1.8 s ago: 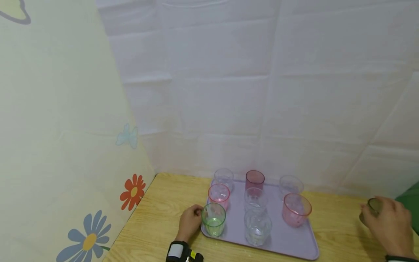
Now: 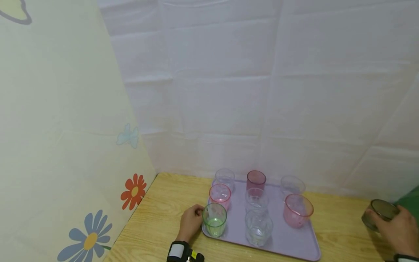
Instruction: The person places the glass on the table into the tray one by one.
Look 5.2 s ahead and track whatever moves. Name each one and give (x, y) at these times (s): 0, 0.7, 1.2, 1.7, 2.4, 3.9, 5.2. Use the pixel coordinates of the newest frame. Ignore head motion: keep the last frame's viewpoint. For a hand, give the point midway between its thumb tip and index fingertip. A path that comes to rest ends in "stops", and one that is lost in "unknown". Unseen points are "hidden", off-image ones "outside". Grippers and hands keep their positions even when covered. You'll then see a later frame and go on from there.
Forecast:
dark smoky gray glass: (379, 215) (380, 215) (380, 216) (375, 216) (367, 215) (350, 215) (338, 221)
right hand: (398, 210) (398, 211) (399, 212) (391, 212) (379, 212) (365, 211) (352, 216)

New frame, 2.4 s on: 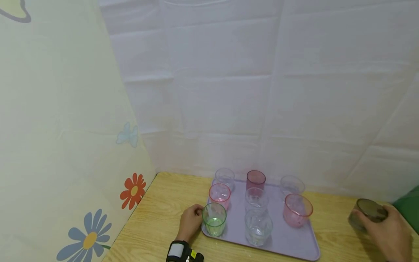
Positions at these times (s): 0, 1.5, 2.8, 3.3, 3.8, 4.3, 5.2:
dark smoky gray glass: (367, 215) (350, 215) (338, 221) (334, 223) (330, 227) (325, 230) (311, 235)
right hand: (378, 212) (364, 211) (351, 216) (347, 219) (342, 223) (336, 227) (322, 231)

